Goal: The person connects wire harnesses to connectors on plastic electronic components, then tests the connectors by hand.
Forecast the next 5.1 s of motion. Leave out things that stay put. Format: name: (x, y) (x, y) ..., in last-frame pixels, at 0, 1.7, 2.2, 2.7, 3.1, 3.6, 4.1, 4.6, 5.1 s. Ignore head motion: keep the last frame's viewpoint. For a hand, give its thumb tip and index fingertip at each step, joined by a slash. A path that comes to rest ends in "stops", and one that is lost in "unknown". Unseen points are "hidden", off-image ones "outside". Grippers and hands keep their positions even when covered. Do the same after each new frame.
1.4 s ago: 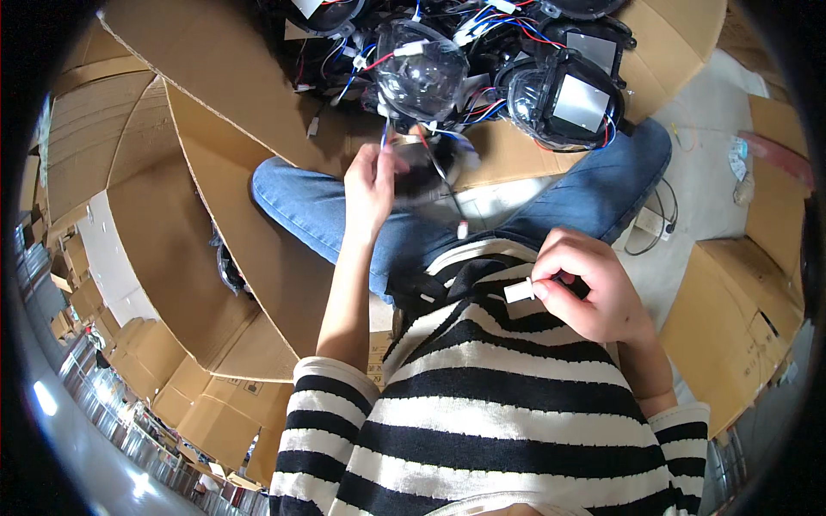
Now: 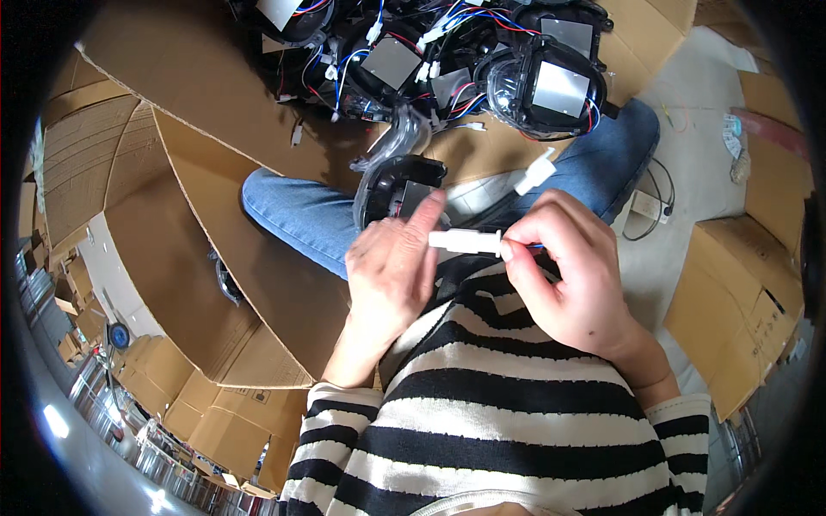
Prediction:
small white test connector: (488, 243) (591, 277) (576, 269) (549, 277) (539, 269) (525, 294) (514, 312) (510, 305) (507, 324)
black plastic lamp with wires: (400, 193) (404, 206) (165, 269) hidden hidden hidden hidden hidden hidden
black plastic lamp with wires: (398, 134) (398, 134) (398, 134) (398, 134) (353, 150) (434, 162) (442, 198) (440, 208) (439, 210)
left hand: (436, 243)/(439, 195) (449, 303)/(458, 276) (133, 304)/(131, 297) (429, 161)/(440, 139) (437, 152)/(436, 132) (487, 254)/(489, 244) (495, 357)/(444, 334) (501, 364)/(437, 334) (493, 366)/(446, 345)
right hand: (511, 245)/(520, 243) (603, 269)/(604, 267) (591, 264)/(591, 264) (570, 275)/(569, 273) (560, 269)/(559, 268) (548, 290)/(549, 285) (540, 303)/(544, 295) (551, 325)/(547, 305) (548, 327)/(549, 315)

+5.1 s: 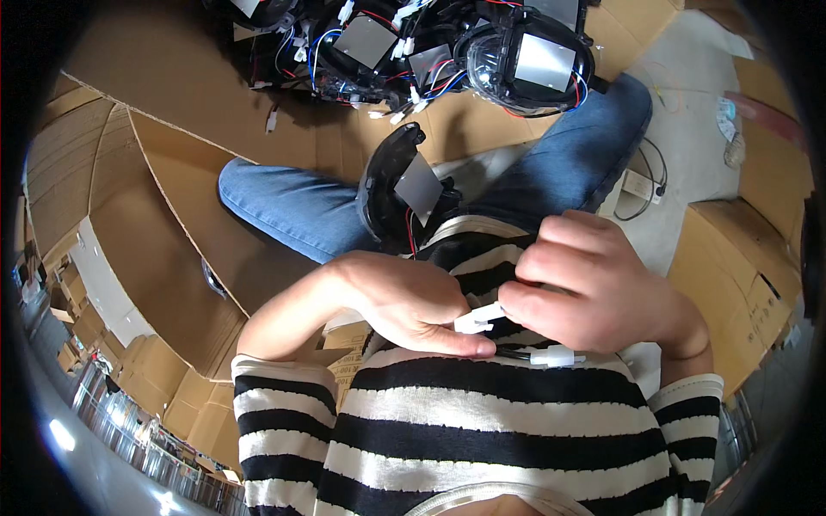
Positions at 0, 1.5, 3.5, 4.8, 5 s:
small white test connector: (488, 312) (561, 264) (516, 267) (480, 263) (475, 265)
black plastic lamp with wires: (405, 191) (416, 179) (143, 247) hidden hidden
black plastic lamp with wires: (366, 41) (366, 41) (366, 41) (328, 137) (318, 146)
left hand: (476, 357)/(428, 334) (398, 255)/(415, 277) (330, 63)/(326, 59) (290, 121)/(288, 119) (311, 144)/(298, 137)
right hand: (533, 316)/(534, 303) (576, 263)/(579, 258) (540, 264)/(541, 259) (506, 268)/(507, 260) (501, 268)/(502, 260)

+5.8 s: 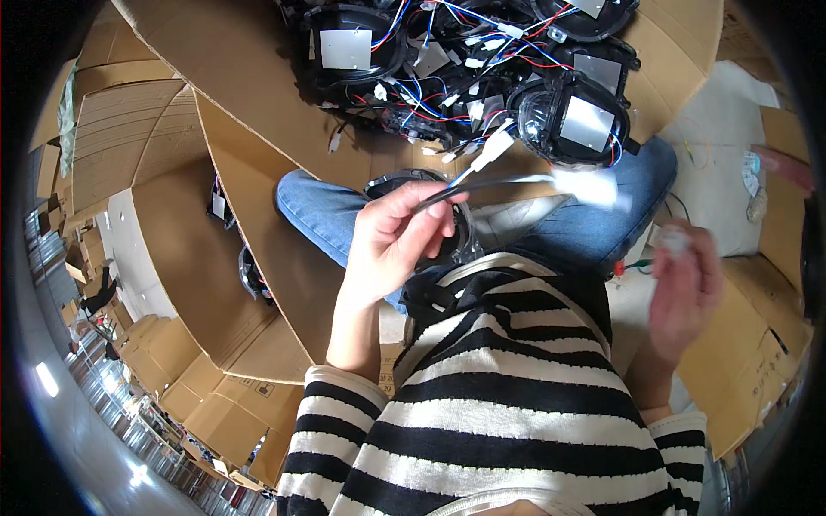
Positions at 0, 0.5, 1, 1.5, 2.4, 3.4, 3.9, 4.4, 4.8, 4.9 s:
small white test connector: (671, 241) (562, 271) (547, 250) (577, 264) (548, 276) (545, 302) (530, 313) (524, 306) (524, 307) (533, 294)
black plastic lamp with wires: (423, 214) (483, 188) (475, 183) (510, 209) (477, 185) (224, 253) (219, 233) stops
black plastic lamp with wires: (350, 49) (350, 49) (350, 49) (350, 49) (350, 49) (350, 49) (375, 64) (458, 113) (452, 199) (462, 188)
left hand: (436, 215)/(458, 196) (482, 238)/(496, 217) (487, 253)/(501, 240) (473, 231)/(506, 184) (483, 252)/(517, 192) (155, 279)/(159, 265) (400, 59)/(382, 38) (426, 104)/(442, 105) (468, 202)/(484, 187) (473, 223)/(491, 210)
right hand: (654, 252)/(652, 245) (577, 276)/(575, 272) (568, 259)/(577, 257) (595, 266)/(596, 268) (564, 285)/(574, 283) (566, 303)/(563, 298) (553, 316)/(554, 306) (546, 309)/(547, 301) (547, 308)/(549, 301) (553, 295)/(556, 288)

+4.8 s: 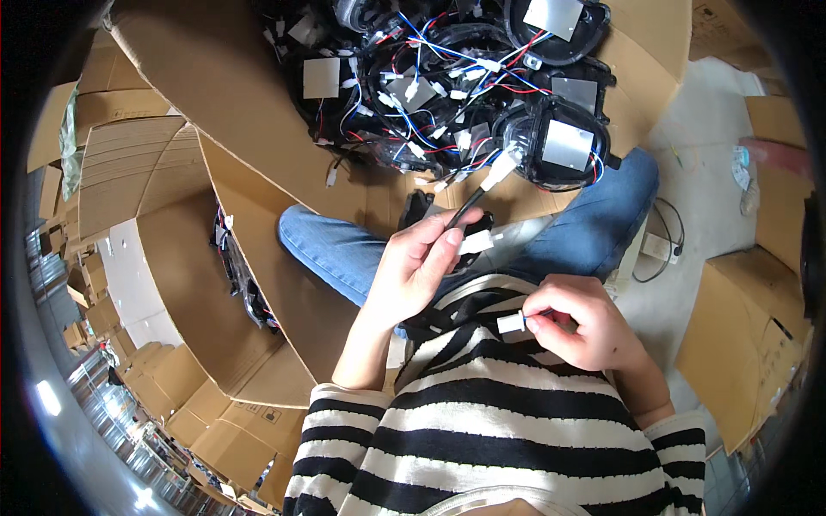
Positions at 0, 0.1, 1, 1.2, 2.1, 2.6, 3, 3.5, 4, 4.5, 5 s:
small white test connector: (511, 324) (519, 311) (525, 314) (537, 292) (563, 279) (597, 306) (593, 308) (582, 326) (560, 321) (571, 293) (573, 275)
black plastic lamp with wires: (441, 230) (451, 221) (476, 240) (484, 236) (479, 221) (196, 300) (254, 271) hidden hidden hidden hidden
black plastic lamp with wires: (556, 144) (556, 144) (556, 144) (556, 144) (556, 144) (556, 144) (556, 144) (561, 142) (507, 208) (514, 217) (499, 219)
left hand: (457, 232)/(471, 216) (461, 251)/(478, 238) (496, 319)/(495, 321) (500, 290)/(509, 285) (480, 275)/(492, 265) (121, 383)/(115, 375) (292, 183)/(290, 169) (592, 163)/(589, 158) (520, 206)/(532, 204) (521, 259)/(533, 241) (512, 265)/(526, 244)
right hand: (533, 323)/(534, 317) (538, 311)/(540, 305) (543, 316)/(550, 307) (558, 296)/(562, 292) (583, 282)/(589, 281) (614, 307)/(615, 304) (608, 312)/(612, 310) (595, 329)/(603, 325) (578, 321)/(582, 319) (583, 295)/(589, 292) (589, 283)/(597, 276)

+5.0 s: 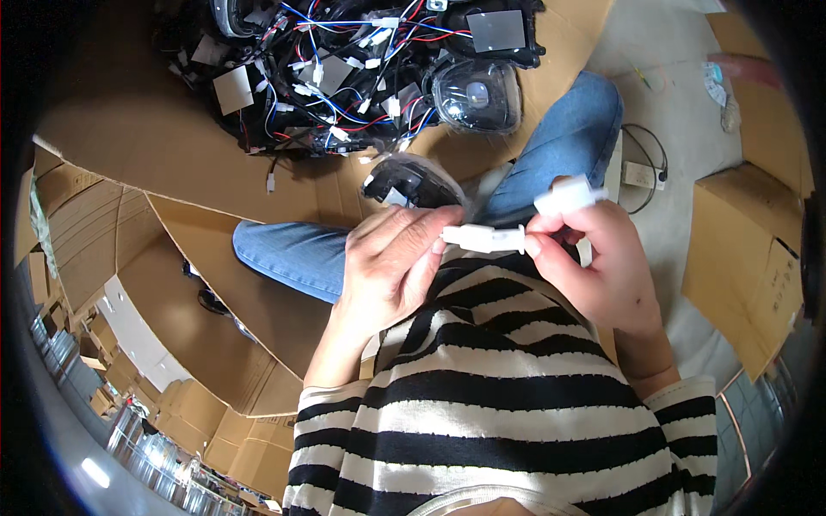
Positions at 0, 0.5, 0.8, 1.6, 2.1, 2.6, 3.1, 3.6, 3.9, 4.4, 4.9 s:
small white test connector: (510, 240) (542, 230) (555, 251) (532, 205) (521, 213) (572, 197) (532, 217) (545, 229) (546, 229) (514, 255) (496, 274)
black plastic lamp with wires: (413, 191) (403, 160) (414, 175) (405, 173) (387, 163) (335, 206) hidden hidden hidden hidden hidden
black plastic lamp with wires: (496, 31) (496, 31) (496, 31) (496, 31) (496, 31) (496, 31) (496, 31) (486, 32) (481, 35) (390, 207) (405, 186)
left hand: (440, 239)/(450, 212) (417, 226)/(424, 199) (414, 238)/(426, 221) (414, 224)/(424, 216) (408, 219)/(418, 203) (202, 326)/(188, 296) (163, 277)/(160, 275) (449, 22)/(458, 39) (452, 52)/(469, 60) (378, 189)/(403, 184) (413, 229)/(433, 205)
right hand: (534, 245)/(542, 235) (562, 231)/(569, 230) (576, 249)/(579, 246) (564, 206)/(569, 209) (549, 211)/(553, 216) (594, 198)/(592, 202) (556, 217)/(551, 216) (568, 231)/(566, 233) (565, 230)/(565, 230) (534, 254)/(536, 249) (519, 271)/(520, 263)

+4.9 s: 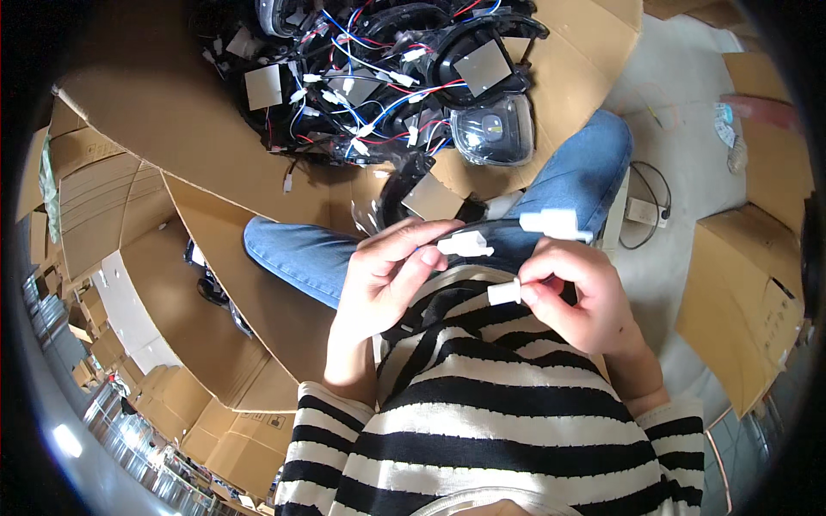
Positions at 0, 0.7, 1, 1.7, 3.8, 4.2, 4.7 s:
small white test connector: (505, 293) (506, 277) (509, 255) (550, 253) (544, 256) (549, 268) (525, 282)
black plastic lamp with wires: (426, 203) (431, 210) (422, 213) (436, 195) (213, 287) hidden hidden
black plastic lamp with wires: (480, 67) (480, 67) (480, 67) (480, 67) (480, 67) (491, 61) (468, 198)
left hand: (432, 244)/(452, 223) (440, 271)/(446, 271) (445, 249)/(459, 265) (423, 228)/(444, 204) (300, 196)/(309, 184) (450, 63)/(458, 70) (437, 152)/(455, 137)
right hand: (525, 292)/(527, 285) (536, 274)/(531, 264) (534, 252)/(535, 244) (571, 253)/(574, 251) (568, 258)/(573, 255) (569, 269)/(574, 266) (546, 281)/(555, 278)

